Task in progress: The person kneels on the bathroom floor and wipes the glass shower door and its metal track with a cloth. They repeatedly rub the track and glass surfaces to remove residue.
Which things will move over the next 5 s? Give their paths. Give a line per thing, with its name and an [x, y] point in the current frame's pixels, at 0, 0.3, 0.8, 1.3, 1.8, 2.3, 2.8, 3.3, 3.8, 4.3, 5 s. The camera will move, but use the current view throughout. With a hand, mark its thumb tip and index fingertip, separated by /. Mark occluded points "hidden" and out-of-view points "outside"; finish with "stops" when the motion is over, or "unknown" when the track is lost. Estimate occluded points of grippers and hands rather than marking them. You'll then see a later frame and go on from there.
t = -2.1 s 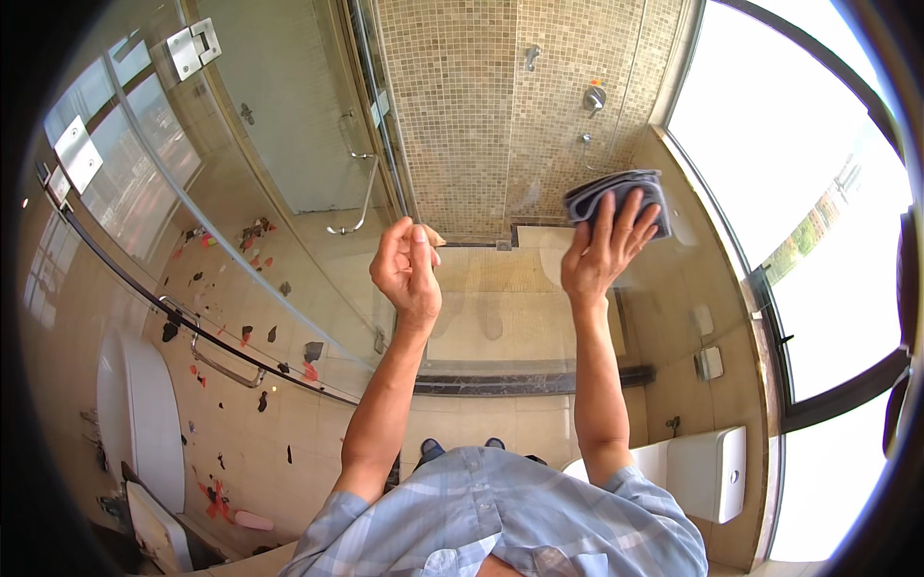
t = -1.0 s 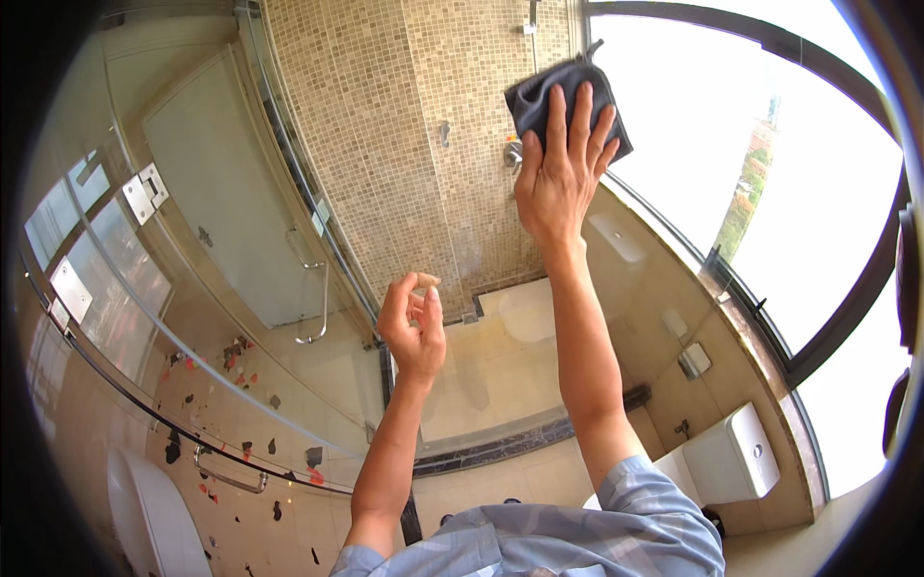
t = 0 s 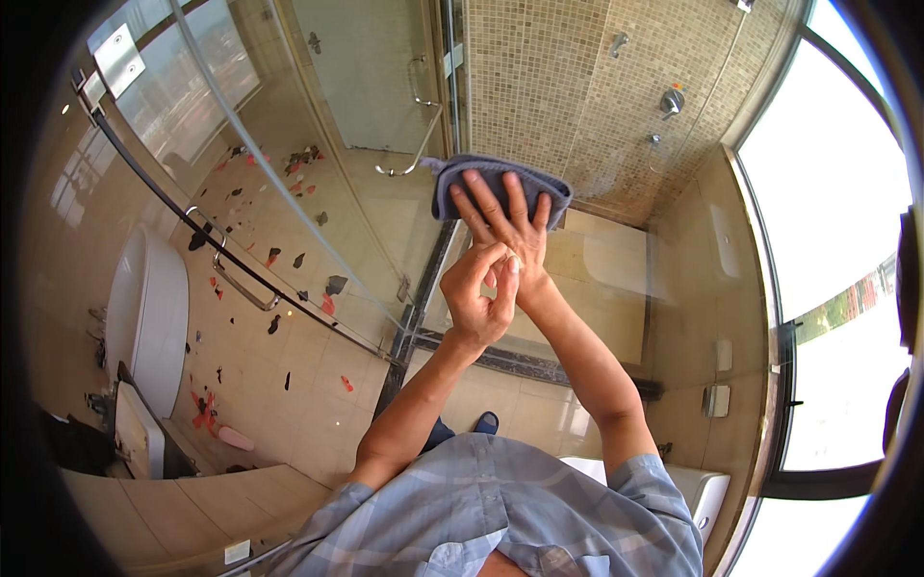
folded gray-blue cloth: [501, 190] [472, 262] [398, 137] [462, 242] [637, 253] [634, 316] [605, 337] [606, 322] [599, 311] [536, 302] [489, 275]
left hand: [511, 260]/[506, 245] [488, 300]/[485, 293] [420, 283]/[417, 275] [401, 291]/[399, 282] [426, 294]/[427, 285] [507, 318]/[509, 314] [502, 326]/[503, 324] [511, 321]/[509, 320] [513, 324]/[510, 323] [478, 312]/[476, 310] [457, 312]/[454, 308]
right hand: [476, 227]/[460, 188] [465, 296]/[448, 267] [384, 182]/[363, 157] [458, 264]/[435, 241] [598, 254]/[634, 244] [609, 311]/[637, 315] [582, 333]/[606, 336] [584, 318]/[602, 312] [580, 302]/[597, 298] [518, 301]/[522, 292] [470, 272]/[473, 263]

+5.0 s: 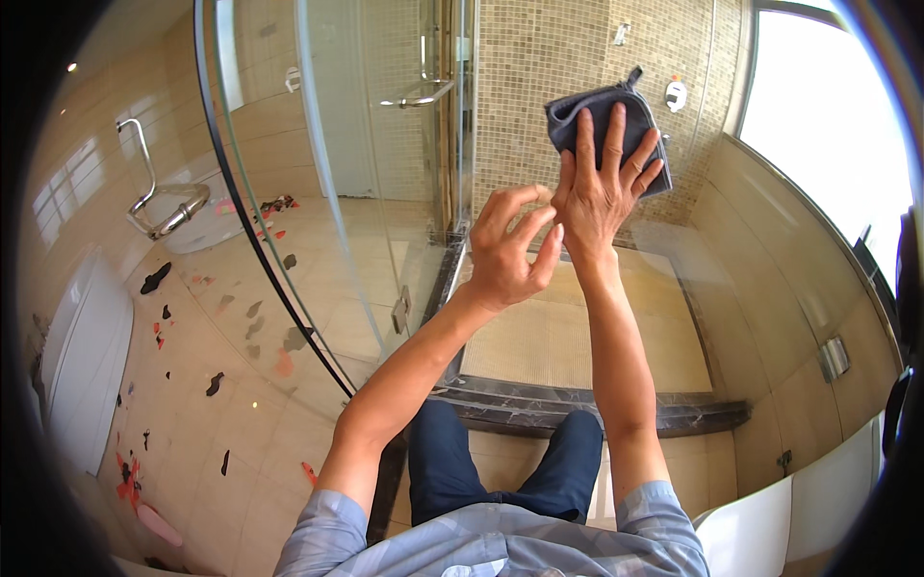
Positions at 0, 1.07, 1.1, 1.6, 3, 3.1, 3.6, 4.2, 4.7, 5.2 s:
folded gray-blue cloth: [608, 138] [374, 222] [381, 245] [470, 122] [582, 278] [595, 231] [619, 281] [700, 206] [699, 270] [714, 290]
left hand: [553, 228]/[549, 214] [407, 266]/[401, 250] [411, 275]/[405, 260] [432, 300]/[425, 291] [526, 224]/[529, 223] [524, 229]/[527, 226] [526, 238]/[527, 235] [621, 280]/[627, 271] [648, 288]/[658, 282] [661, 309]/[669, 301]
right hand: [566, 152]/[578, 114] [376, 270]/[353, 242] [383, 281]/[360, 254] [454, 162]/[428, 123] [563, 300]/[551, 274] [572, 258]/[563, 226] [589, 299]/[598, 274] [670, 222]/[690, 192] [671, 284]/[695, 262] [687, 302]/[714, 287]

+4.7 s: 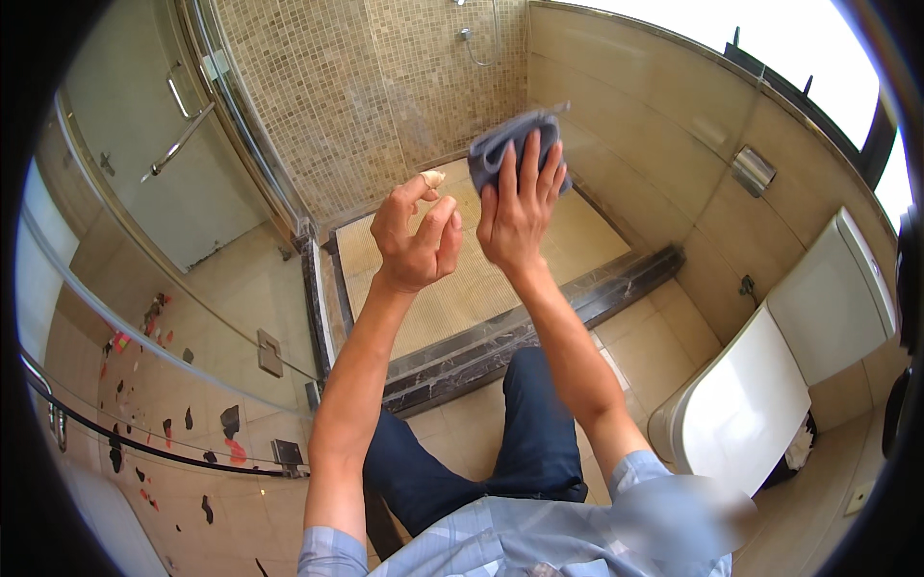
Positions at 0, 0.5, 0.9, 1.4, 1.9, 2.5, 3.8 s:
folded gray-blue cloth: [518, 151] [556, 164] [531, 122] [545, 137] [548, 146] [542, 151] [544, 162]
left hand: [449, 211]/[453, 199] [486, 224]/[489, 210] [487, 224]/[489, 210] [489, 224]/[492, 209] [497, 225]/[498, 210] [494, 224]/[496, 209] [476, 219]/[481, 204]
right hand: [489, 186]/[506, 144] [527, 193]/[554, 160] [507, 159]/[516, 119] [522, 166]/[534, 130] [529, 174]/[541, 139] [526, 178]/[539, 144] [508, 185]/[532, 152]

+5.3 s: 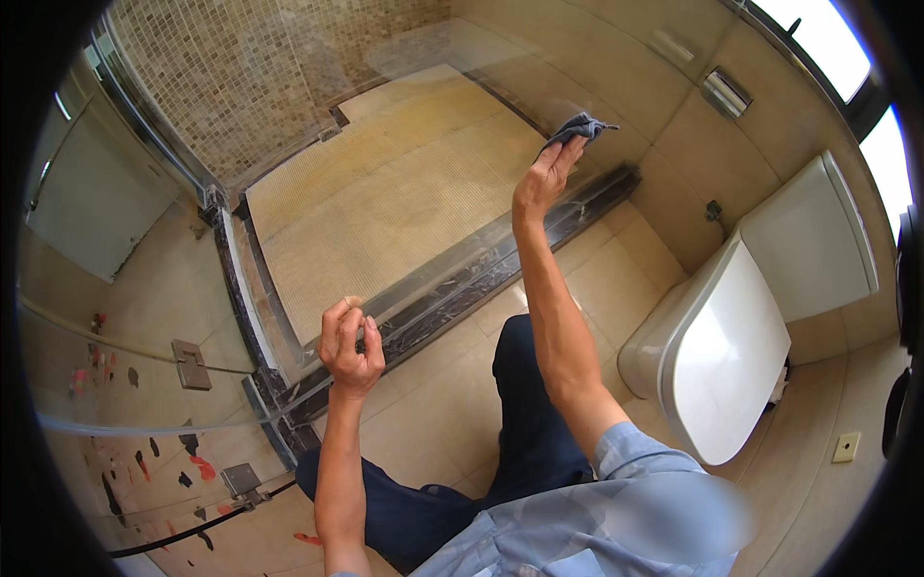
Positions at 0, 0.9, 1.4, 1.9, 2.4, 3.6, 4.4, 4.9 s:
folded gray-blue cloth: [575, 134] [370, 235] [334, 203] [317, 280] [275, 328] hidden [194, 397] [272, 394]
left hand: [363, 319]/[361, 308] [343, 344]/[332, 336] [333, 355]/[333, 357] [319, 365]/[323, 366] [275, 360]/[293, 367] [215, 433]/[240, 418] [250, 427]/[263, 436] [278, 394]/[297, 412]
right hand: [554, 145]/[583, 131] [345, 270]/[336, 243] [319, 250]/[298, 221] [317, 310]/[285, 307] [285, 353]/[253, 347] [214, 402]/[183, 400] [215, 416]/[185, 418] [290, 402]/[267, 410]

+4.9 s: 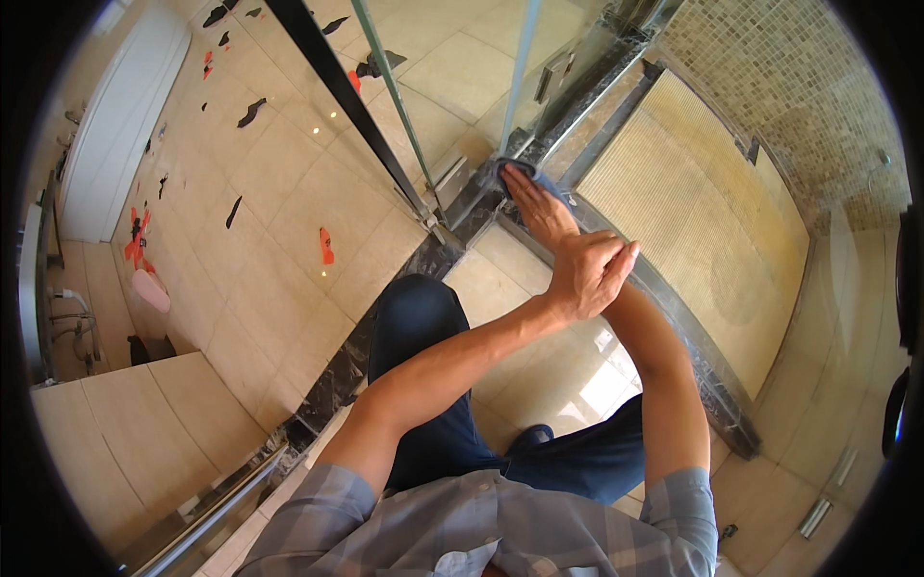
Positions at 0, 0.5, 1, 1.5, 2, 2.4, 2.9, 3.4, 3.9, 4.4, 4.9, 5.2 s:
folded gray-blue cloth: [530, 179] [573, 229] [625, 288] [606, 155] [581, 218] [662, 183] [693, 246] [694, 298] [651, 295] [576, 253] [644, 305] [695, 293]
left hand: [633, 244]/[608, 268] [580, 183]/[574, 214] [534, 150]/[539, 173] [482, 134]/[497, 157] [496, 136]/[509, 159] [526, 146]/[535, 169] [541, 148]/[551, 177] [587, 188]/[583, 220] [589, 190]/[584, 223] [598, 194]/[592, 226] [611, 214]/[601, 240] [625, 222]/[615, 245]
right hand: [527, 203]/[506, 176] [523, 256]/[506, 231] [620, 306]/[611, 279] [582, 188]/[576, 139] [570, 242]/[556, 208] [625, 214]/[624, 166] [666, 258]/[673, 222] [666, 282]/[704, 294] [647, 282]/[664, 302] [584, 253]/[584, 246] [654, 301]/[658, 300] [700, 287]/[702, 289]

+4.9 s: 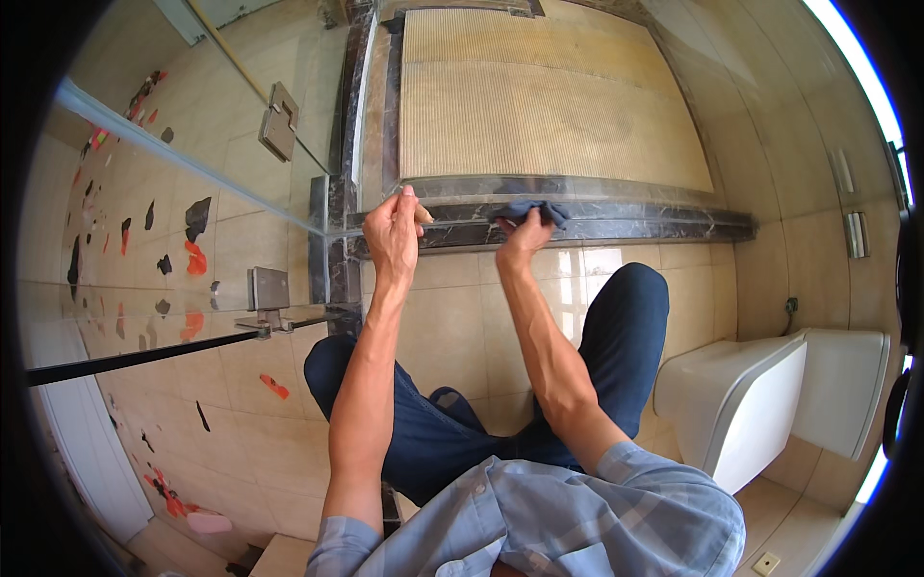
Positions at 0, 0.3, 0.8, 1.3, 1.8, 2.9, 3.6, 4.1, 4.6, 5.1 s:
folded gray-blue cloth: [530, 215] [538, 179] [411, 167] [696, 156] [687, 136] [704, 171] [768, 161] [652, 192] [691, 181] [673, 199]
left hand: [409, 185]/[425, 210] [421, 182]/[435, 206] [353, 189]/[380, 196] [585, 207]/[573, 183] [652, 114]/[664, 157] [701, 170]/[689, 185] [770, 163]/[763, 179] [656, 188]/[644, 198] [678, 187]/[667, 179] [669, 197]/[657, 208]
right hand: [535, 205]/[540, 200] [536, 171]/[541, 169] [422, 176]/[427, 176] [687, 142]/[701, 144] [691, 137]/[691, 147] [716, 176]/[705, 176] [777, 166]/[767, 167] [665, 195]/[655, 194] [696, 184]/[710, 191] [676, 198]/[675, 204]

